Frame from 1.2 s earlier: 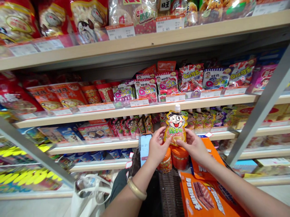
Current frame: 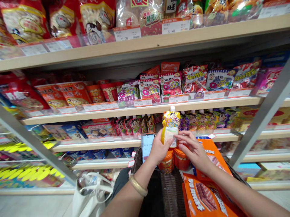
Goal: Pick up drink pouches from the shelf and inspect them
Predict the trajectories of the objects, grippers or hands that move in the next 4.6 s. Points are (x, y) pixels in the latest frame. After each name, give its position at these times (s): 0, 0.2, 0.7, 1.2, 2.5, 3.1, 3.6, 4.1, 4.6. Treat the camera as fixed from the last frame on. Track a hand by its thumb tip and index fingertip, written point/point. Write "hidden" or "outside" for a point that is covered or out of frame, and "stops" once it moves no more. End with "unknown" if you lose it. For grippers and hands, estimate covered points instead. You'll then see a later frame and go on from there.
yellow cartoon-face drink pouch: (171, 126) (171, 126) (171, 127) (171, 127) (178, 131) (174, 136) (174, 136) (173, 137) (172, 129)
left hand: (175, 138)/(171, 129) (175, 141)/(171, 130) (176, 143)/(171, 131) (175, 143)/(172, 131) (175, 142)/(168, 124) (175, 141)/(172, 132) (174, 141)/(172, 132) (173, 141)/(171, 133) (171, 135)/(173, 125)
right hand: (179, 145)/(174, 137) (179, 145)/(174, 137) (179, 145)/(173, 137) (180, 146)/(173, 138) (182, 139)/(176, 136) (187, 145)/(192, 135) (187, 146)/(184, 141) (186, 141)/(186, 127) (182, 131)/(177, 134)

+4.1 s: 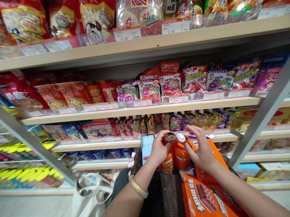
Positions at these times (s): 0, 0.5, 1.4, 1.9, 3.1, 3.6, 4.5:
yellow cartoon-face drink pouch: (173, 137) (172, 130) (168, 123) (168, 123) hidden hidden hidden
yellow cartoon-face drink pouch: hidden hidden hidden hidden (153, 126) (170, 122) (176, 128)
left hand: (173, 142)/(171, 133) (170, 135)/(173, 125) (164, 129)/(164, 129) (160, 125)/(160, 126) (144, 128)/(151, 124) (163, 118)/(163, 116) (181, 147)/(176, 134)
right hand: (186, 142)/(185, 127) (181, 131)/(177, 134) (174, 128)/(175, 129) (175, 126)/(175, 130) (158, 125)/(153, 124) (170, 132)/(167, 129) (177, 137)/(176, 139)

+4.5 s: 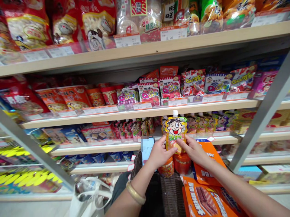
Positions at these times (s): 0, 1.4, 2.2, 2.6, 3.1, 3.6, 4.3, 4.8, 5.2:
yellow cartoon-face drink pouch: (175, 131) (174, 132) (175, 132) (178, 130) (169, 130) (167, 133) stops
left hand: (181, 150)/(176, 137) (179, 149)/(174, 136) (179, 149)/(174, 138) (171, 144)/(167, 135) (175, 148)/(167, 135) (165, 138)/(166, 135) (160, 137)/(166, 138) (161, 137)/(167, 138) (161, 138)/(167, 135)
right hand: (177, 140)/(176, 142) (175, 150)/(173, 138) (175, 150)/(175, 139) (176, 145)/(184, 140) (175, 152)/(175, 141) (175, 158)/(167, 148) (176, 155)/(168, 144) (176, 155)/(168, 144) (177, 153)/(170, 140)

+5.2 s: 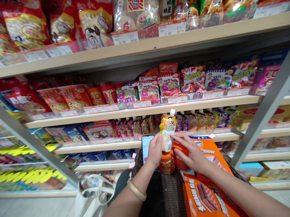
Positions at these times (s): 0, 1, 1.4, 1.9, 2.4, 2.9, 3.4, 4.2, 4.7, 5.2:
yellow cartoon-face drink pouch: (168, 130) (179, 131) (175, 139) (175, 141) (174, 142) (162, 127) (160, 125) (159, 122) hidden hidden
left hand: (161, 135)/(167, 133) (173, 145)/(168, 128) (174, 145)/(172, 137) (172, 145)/(172, 139) (172, 144)/(171, 138) (157, 128)/(160, 119) (153, 128)/(154, 128) (157, 130)/(158, 130) (154, 127)/(152, 129) (151, 128)/(153, 125)
right hand: (177, 149)/(170, 137) (183, 138)/(180, 139) (183, 144)/(178, 134) (188, 149)/(185, 147) (185, 145)/(186, 131) (170, 127)/(163, 126) (164, 125)/(166, 128) (157, 128)/(158, 128) (153, 129)/(154, 127) (153, 127)/(152, 123)

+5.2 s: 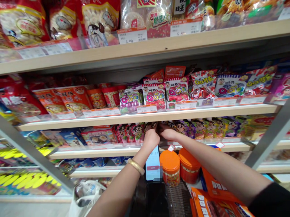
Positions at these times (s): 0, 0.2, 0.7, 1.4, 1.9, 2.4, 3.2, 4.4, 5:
yellow cartoon-face drink pouch: (157, 128) (157, 131) (160, 133) (183, 136) (183, 139) (182, 139) stops
left hand: (155, 134)/(157, 131) (151, 136)/(156, 135) (152, 138)/(160, 134) (176, 141)/(172, 125) (187, 155)/(184, 147) (187, 155)/(183, 145) (187, 155)/(183, 145) (183, 156)/(181, 152) (184, 157)/(178, 140)
right hand: (156, 133)/(156, 129) (160, 135)/(158, 129) (164, 135)/(160, 131) (185, 146)/(182, 139) (187, 150)/(184, 144) (187, 155)/(184, 144) (186, 156)/(183, 145) (191, 150)/(195, 147) (188, 159)/(186, 147)

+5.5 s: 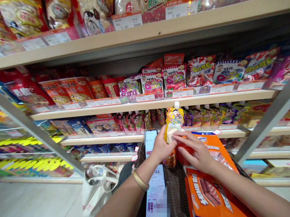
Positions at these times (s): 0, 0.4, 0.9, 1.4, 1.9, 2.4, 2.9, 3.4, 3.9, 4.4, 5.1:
yellow cartoon-face drink pouch: (174, 123) (173, 122) (173, 122) (175, 124) (184, 123) (177, 142) (177, 141) (169, 123) (163, 120) (164, 120) hidden
left hand: (178, 140)/(173, 127) (176, 138)/(170, 124) (176, 138)/(169, 124) (177, 141)/(173, 123) (179, 143)/(180, 128) (179, 142)/(177, 130) (179, 142)/(177, 133) (165, 125)/(166, 118) (162, 126)/(157, 126) (162, 126)/(159, 128) (145, 122)/(142, 121)
right hand: (181, 147)/(172, 138) (181, 145)/(173, 135) (180, 145)/(173, 134) (181, 142)/(178, 128) (184, 135)/(183, 130) (187, 144)/(184, 136) (191, 149)/(187, 147) (178, 123)/(170, 121) (168, 120)/(170, 124) (167, 120)/(171, 124) unknown

